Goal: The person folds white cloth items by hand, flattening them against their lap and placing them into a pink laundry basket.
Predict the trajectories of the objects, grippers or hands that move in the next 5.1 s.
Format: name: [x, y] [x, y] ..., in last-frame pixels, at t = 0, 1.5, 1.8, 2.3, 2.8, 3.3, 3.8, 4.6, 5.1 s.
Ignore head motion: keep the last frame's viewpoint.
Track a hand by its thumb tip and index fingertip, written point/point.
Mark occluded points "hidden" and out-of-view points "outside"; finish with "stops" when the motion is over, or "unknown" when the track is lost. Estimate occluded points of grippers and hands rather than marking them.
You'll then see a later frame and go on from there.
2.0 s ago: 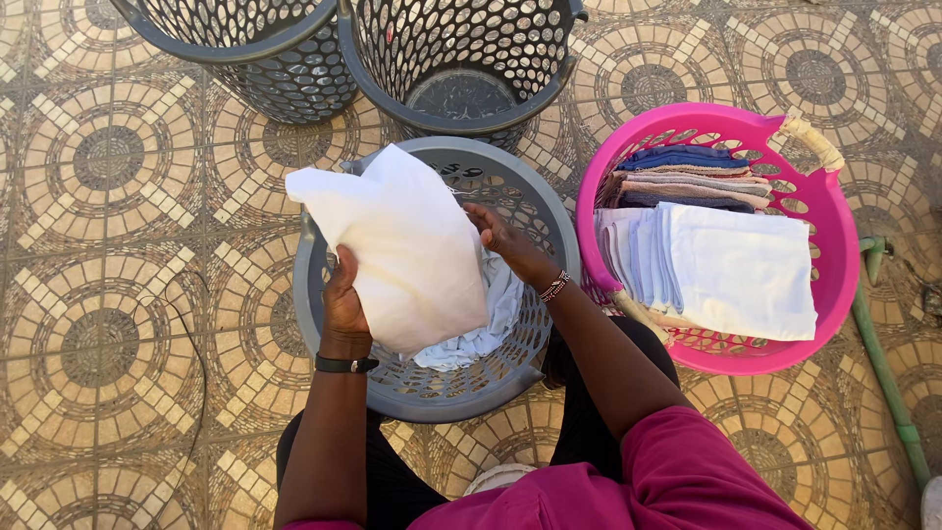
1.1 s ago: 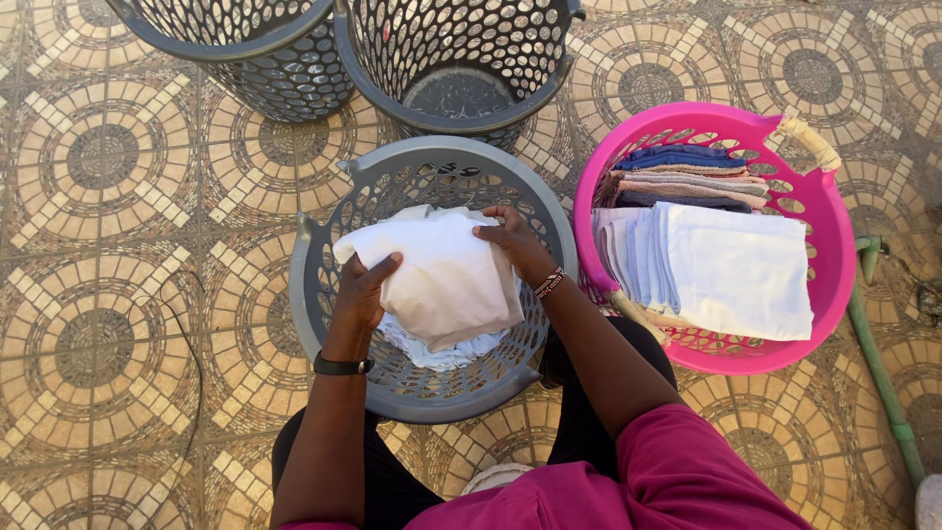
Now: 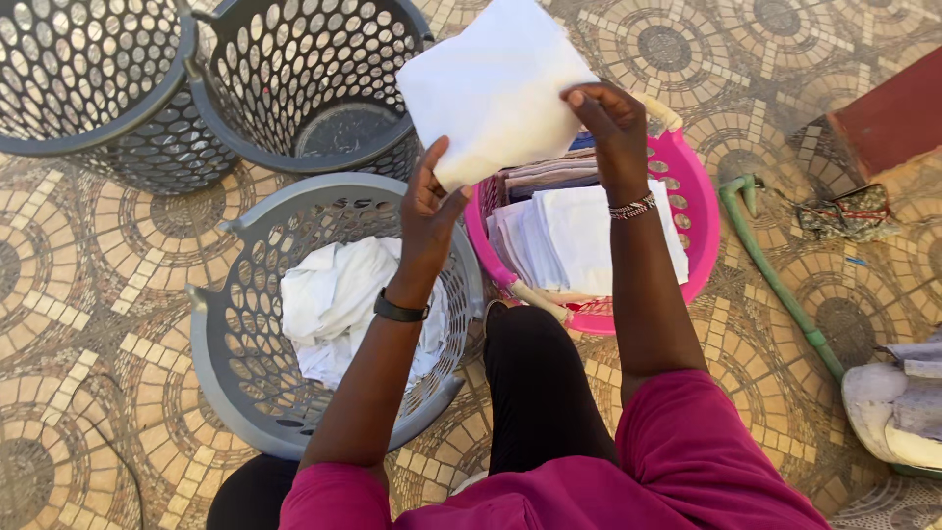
white cloth: [495, 88] [612, 235] [630, 232] [610, 232] stops
white cloth: hidden hidden hidden hidden hidden hidden [334, 298] [331, 322] [327, 321]
left hand: [469, 194]/[444, 148] [586, 278]/[574, 250] [625, 289]/[621, 222] [609, 271]/[590, 211] [591, 294]/[568, 232] [390, 365]/[382, 331] [311, 328]/[296, 315] [311, 331]/[299, 321] [301, 304]/[321, 287]
right hand: [572, 104]/[566, 104] [657, 247]/[670, 245] [618, 239]/[619, 214] [591, 226]/[591, 207] [591, 232]/[607, 208] [574, 223]/[612, 197] [359, 331]/[355, 312] [358, 366]/[355, 362] [371, 269]/[345, 289]

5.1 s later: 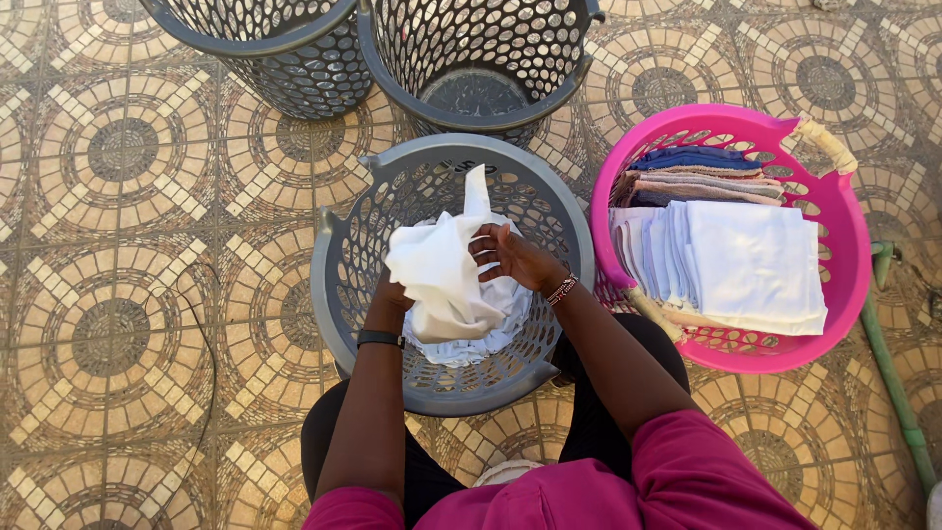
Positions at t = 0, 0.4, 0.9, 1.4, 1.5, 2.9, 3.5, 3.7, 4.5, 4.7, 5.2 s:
white cloth: [445, 269] [431, 249] [397, 247] [448, 237] [456, 226] [438, 245] [439, 253] [417, 216] [436, 253] [437, 226] [424, 260]
left hand: [428, 246]/[445, 236] [399, 241]/[381, 218] [372, 258]/[362, 233] [459, 260]/[453, 253] [459, 258]/[461, 250] [407, 239]/[413, 238] [348, 256]/[357, 253] [268, 259]/[295, 225] [288, 233]/[316, 222] [312, 222]/[334, 210] [270, 240]/[279, 224]
right hand: [508, 230]/[468, 244] [542, 177]/[535, 179] [425, 310]/[425, 254] [456, 233]/[449, 230] [460, 233]/[453, 230] [451, 233]/[440, 234] [522, 212]/[504, 189] [572, 162]/[582, 146] [592, 188]/[583, 136] [586, 167]/[561, 128] [539, 168]/[481, 194]

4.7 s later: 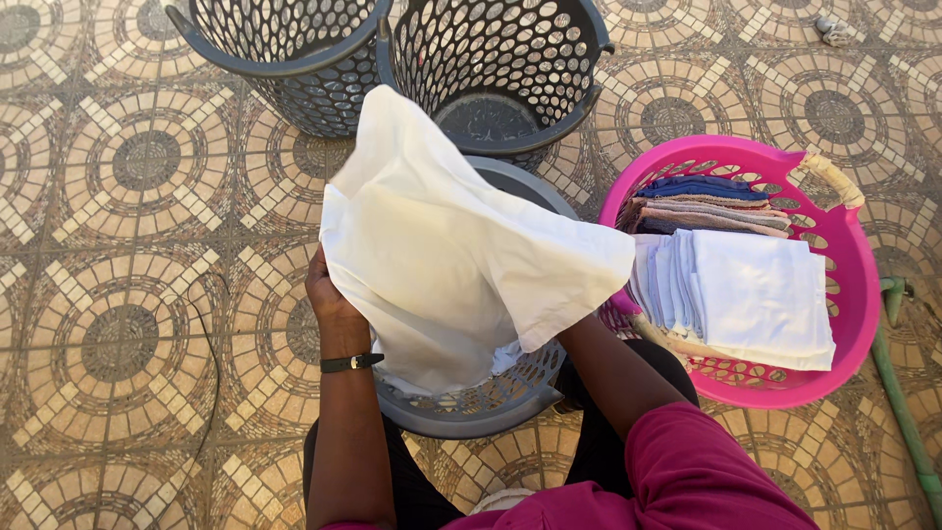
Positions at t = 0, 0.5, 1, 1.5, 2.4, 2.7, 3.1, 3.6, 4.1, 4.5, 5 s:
white cloth: [449, 250] [434, 282] [407, 284] [442, 250] [426, 277] [433, 272] [447, 250] [437, 246] [465, 250] stops
left hand: [328, 242]/[350, 231] [286, 258]/[295, 242] [269, 266]/[272, 252] [274, 260]/[282, 256] [301, 255]/[301, 254] [298, 261]/[281, 255] [291, 252]/[279, 248] [288, 257]/[267, 248] [321, 261]/[302, 247] [302, 253]/[302, 251] [323, 263]/[307, 249]
right hand: [597, 199]/[574, 159] [551, 197]/[493, 219] [534, 214]/[537, 242] [579, 200]/[580, 199] [536, 230]/[541, 193] [550, 218]/[564, 183] [612, 189]/[618, 170] [586, 200]/[592, 174] [607, 199]/[617, 182] [604, 191]/[606, 188] [608, 189]/[610, 182]

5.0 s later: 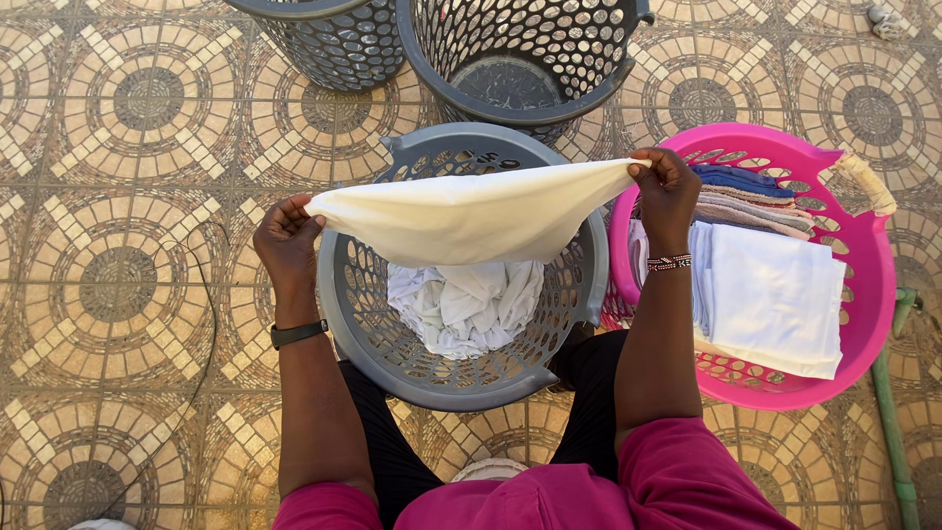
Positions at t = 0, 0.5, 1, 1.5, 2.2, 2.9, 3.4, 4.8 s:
white cloth: [471, 215] [489, 212] [603, 295] [583, 274] [452, 197] [447, 240] [478, 243] [446, 244]
left hand: [326, 221]/[309, 205] [325, 219]/[326, 218] [593, 467]/[602, 471] [423, 320]/[429, 327] [287, 219]/[284, 216] [343, 221]/[338, 223] [439, 235]/[441, 226] [369, 216]/[378, 216]
right hand: [632, 169]/[636, 162] [675, 160]/[673, 160] [708, 176]/[714, 165] [702, 162]/[693, 163] [626, 161]/[625, 162] [538, 196]/[535, 201] [465, 237]/[466, 237] [494, 242]/[508, 238]

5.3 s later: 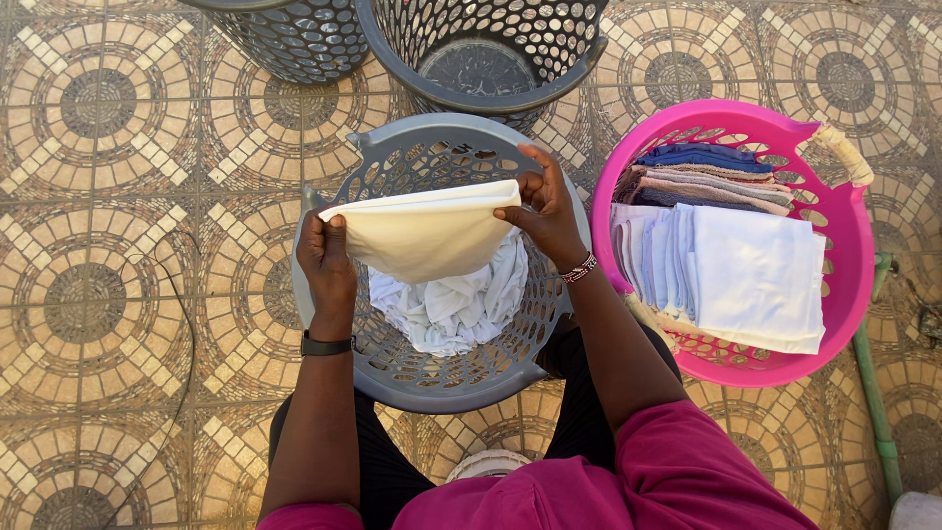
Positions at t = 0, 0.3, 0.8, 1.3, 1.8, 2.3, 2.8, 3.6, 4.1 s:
white cloth: [424, 231] [428, 238] [464, 224] [453, 266] [445, 247] [457, 250] [449, 224] [467, 262] [835, 169]
left hand: [329, 220]/[343, 220] [343, 226]/[332, 212] [420, 258]/[398, 273] [401, 238]/[408, 232] [395, 234]/[398, 223] [388, 231]/[359, 218] [416, 256]/[393, 220] [420, 263]/[414, 260] [754, 269]/[740, 275]
right hand: [497, 216]/[527, 154] [481, 230]/[479, 215] [515, 199]/[513, 191] [509, 227]/[500, 224] [493, 212]/[493, 199] [508, 205]/[528, 168] [503, 232]/[500, 206] [515, 232]/[518, 225] outside

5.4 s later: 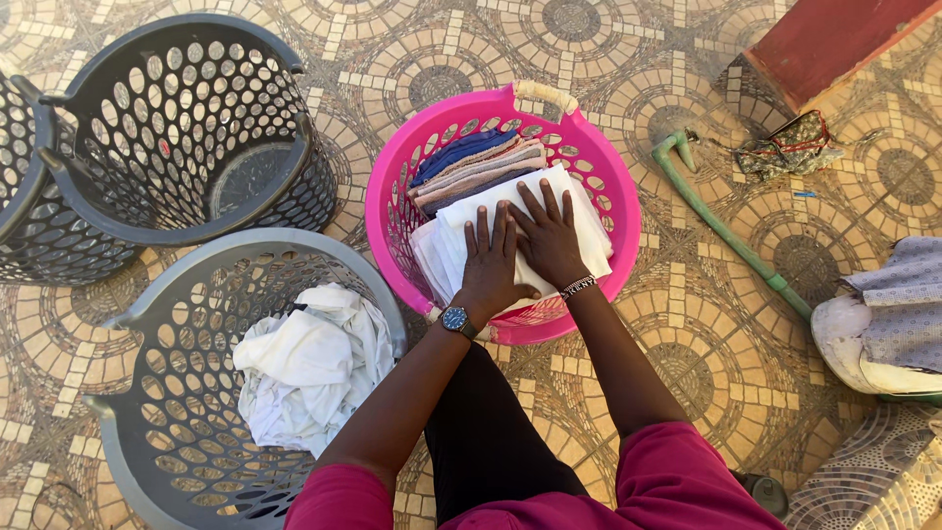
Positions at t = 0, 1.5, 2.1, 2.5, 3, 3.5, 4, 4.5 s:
white cloth: hidden [245, 382] [227, 381] [199, 331] [152, 391] [178, 421] [213, 386] [205, 384]
left hand: [540, 303]/[513, 226] [224, 409]/[210, 397] [188, 415]/[174, 399] [167, 402]/[130, 392] [24, 456]/[55, 402] [188, 388]/[192, 389] [134, 413]/[135, 396] [210, 384]/[216, 380]
right hand: [510, 241]/[508, 210] [263, 380]/[260, 363] [249, 373]/[250, 374] [303, 265]/[292, 291] [228, 330]/[236, 338] [204, 393]/[197, 359] [240, 320]/[230, 317] [198, 372]/[193, 335]

